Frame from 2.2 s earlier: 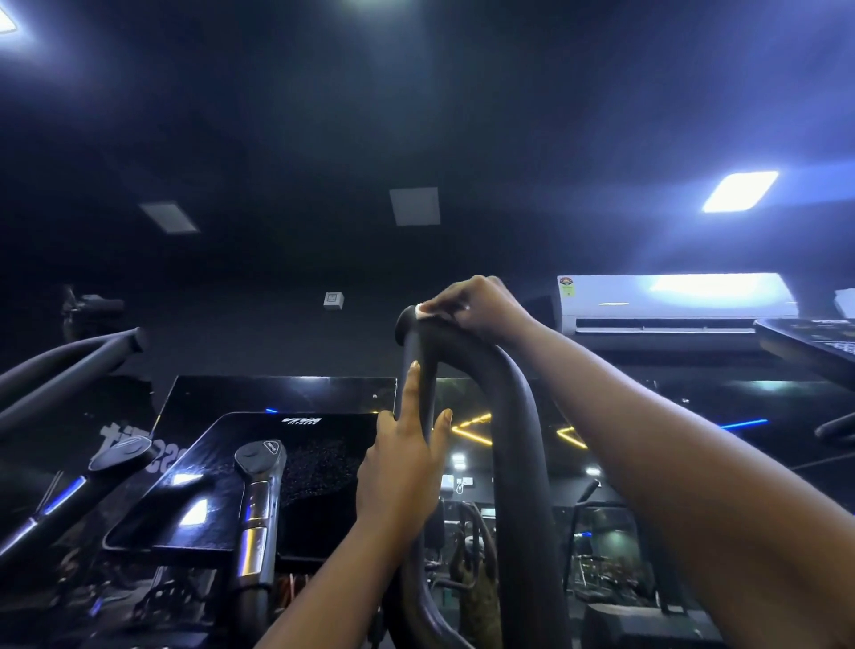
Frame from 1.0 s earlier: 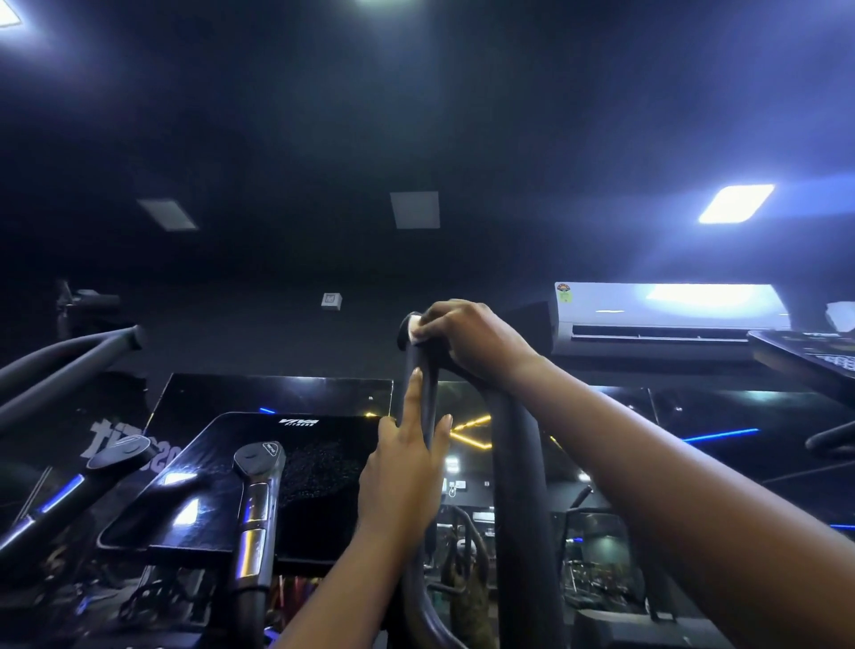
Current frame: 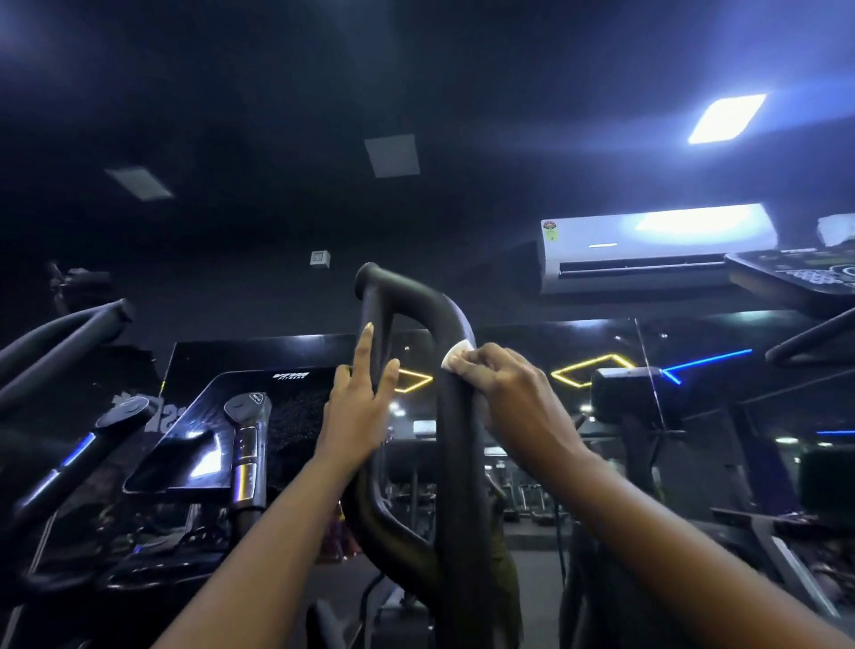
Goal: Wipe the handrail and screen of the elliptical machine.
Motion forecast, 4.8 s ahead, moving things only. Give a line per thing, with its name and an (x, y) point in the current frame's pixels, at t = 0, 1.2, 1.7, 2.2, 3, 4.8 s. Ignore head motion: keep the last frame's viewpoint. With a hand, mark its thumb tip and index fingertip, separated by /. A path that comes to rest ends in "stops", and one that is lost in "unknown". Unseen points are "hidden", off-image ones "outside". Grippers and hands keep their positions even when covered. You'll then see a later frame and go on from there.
small white wipe: (457, 355) (518, 432) (469, 394) (424, 335) (480, 445) hidden
left hand: (395, 360)/(371, 319) (511, 429)/(472, 378) (517, 420)/(472, 372) (509, 394)/(471, 346) (524, 418)/(469, 375) unknown
right hand: (475, 392)/(452, 364) (517, 434)/(522, 411) (466, 392)/(477, 378) (424, 338)/(430, 319) (477, 466)/(483, 437) unknown

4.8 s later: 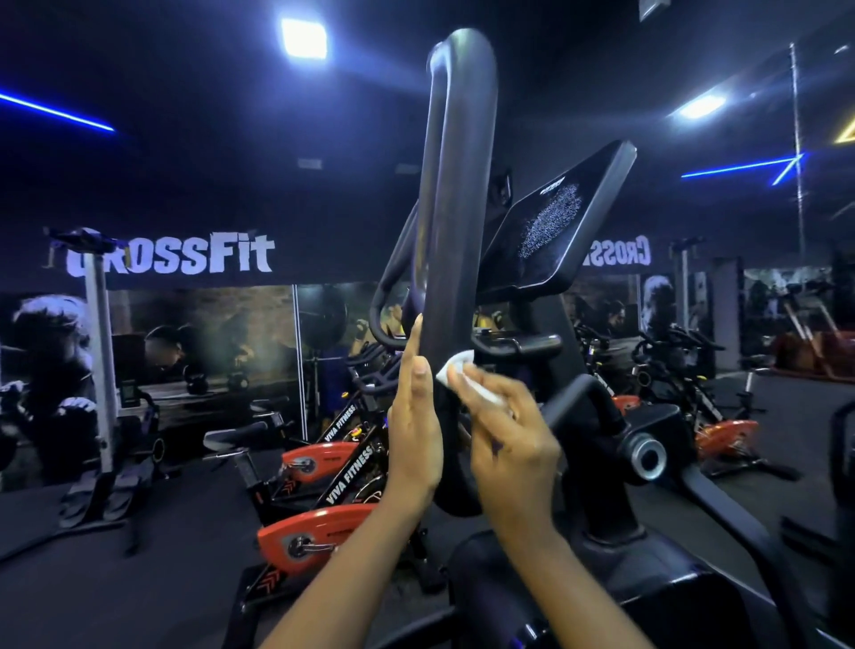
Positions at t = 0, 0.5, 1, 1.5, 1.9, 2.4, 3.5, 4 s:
small white wipe: hidden hidden (436, 428) (339, 512) (338, 486) (394, 359) (449, 252) (443, 256)

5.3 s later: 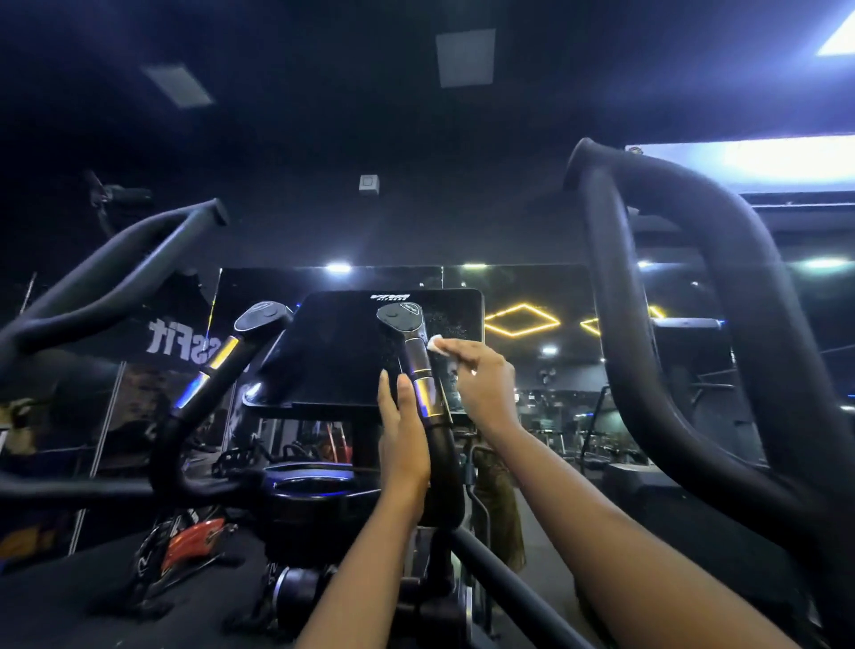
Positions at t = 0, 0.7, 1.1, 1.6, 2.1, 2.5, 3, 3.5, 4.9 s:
small white wipe: (437, 345) (412, 305) (400, 317) (390, 303) (409, 302) (425, 345) (441, 343) (444, 390) (441, 405)
left hand: (400, 369)/(390, 363) (424, 348)/(401, 330) (423, 350)/(403, 331) (418, 356)/(400, 335) (415, 360)/(399, 338) (412, 359)/(395, 339) (411, 358)/(395, 340) (412, 357)/(397, 342) (403, 382)/(402, 366)
right hand: (454, 358)/(436, 338) (432, 320)/(416, 305) (421, 338)/(397, 323) (405, 323)/(389, 318) (431, 316)/(409, 299) (440, 361)/(427, 339) (441, 349)/(435, 325) (457, 415)/(445, 385) (460, 433)/(441, 405)

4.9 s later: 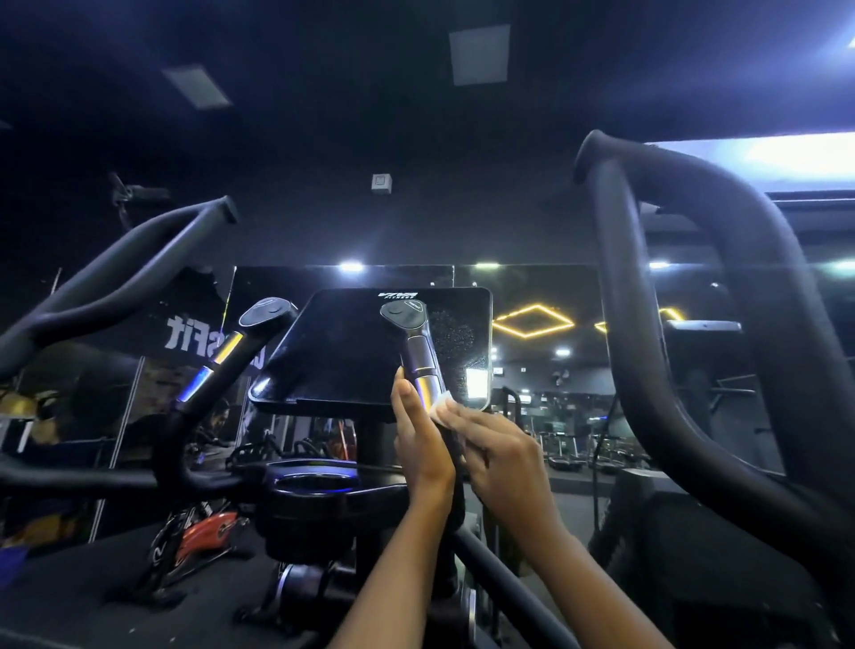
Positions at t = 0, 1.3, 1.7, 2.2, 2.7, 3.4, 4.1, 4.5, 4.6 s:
small white wipe: (442, 404) (440, 378) (460, 407) (450, 513) outside hidden hidden hidden hidden
left hand: (402, 380)/(404, 364) (424, 391)/(402, 367) (427, 393)/(412, 380) (390, 569)/(382, 548) unknown
right hand: (461, 433)/(442, 404) (456, 404)/(446, 376) (481, 423)/(461, 393) (474, 533)/(451, 504) outside unknown

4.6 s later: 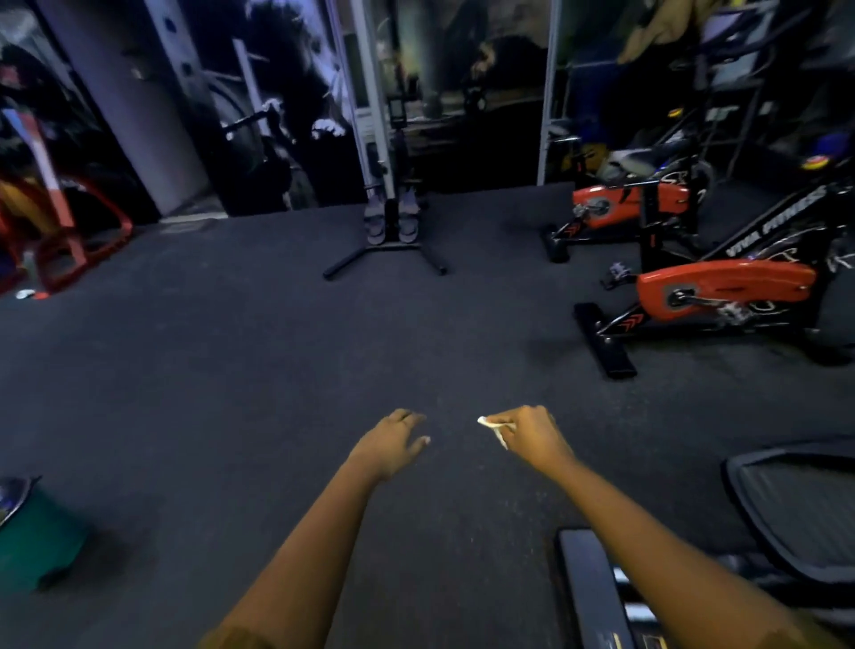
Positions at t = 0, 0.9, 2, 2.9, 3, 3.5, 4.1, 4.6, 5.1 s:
small white wipe: (492, 426) (713, 275) outside outside outside outside hidden hidden hidden
left hand: (428, 434)/(423, 412) (659, 260)/(678, 251) outside outside outside outside outside outside outside
right hand: (502, 429)/(485, 419) (724, 276)/(722, 268) outside outside outside outside unknown

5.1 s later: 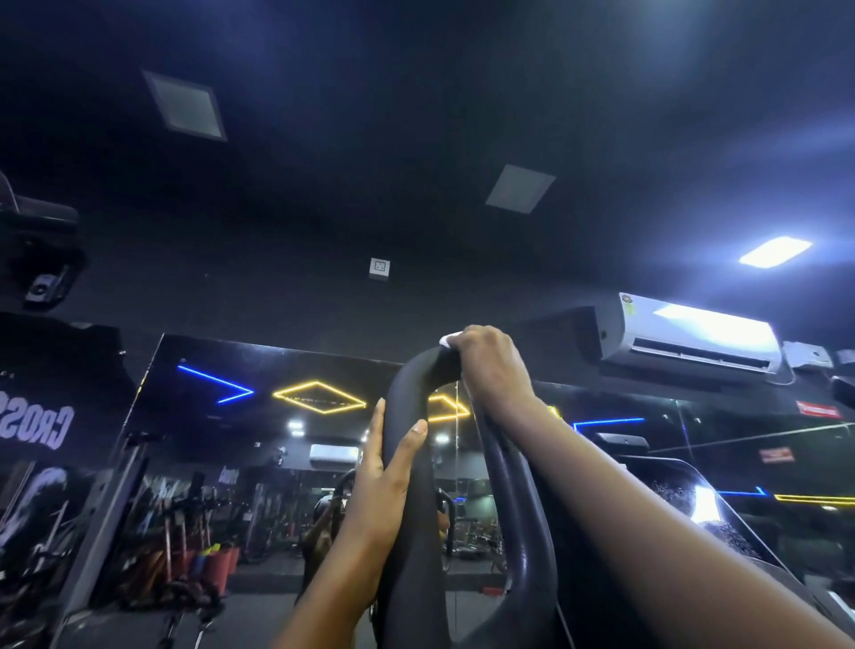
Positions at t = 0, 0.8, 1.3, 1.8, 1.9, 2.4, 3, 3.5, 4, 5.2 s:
small white wipe: (449, 340) (484, 399) (500, 468) (506, 583) (509, 513) (506, 537) (543, 612) (507, 391) (552, 533) outside
left hand: (429, 428)/(387, 388) (439, 463)/(386, 410) (460, 554)/(393, 465) (463, 566)/(383, 471) (461, 563)/(383, 472) (455, 562)/(380, 476) (460, 565)/(381, 476) (464, 574)/(385, 476) (464, 572)/(386, 478) (446, 551)/(402, 482)
right hand: (460, 353)/(442, 350) (507, 447)/(483, 419) (523, 518)/(499, 490) (541, 601)/(496, 551) (519, 522)/(488, 488) (537, 541)/(499, 510) (571, 602)/(546, 555) (529, 412)/(514, 384) (564, 585)/(557, 539) outside/(480, 641)

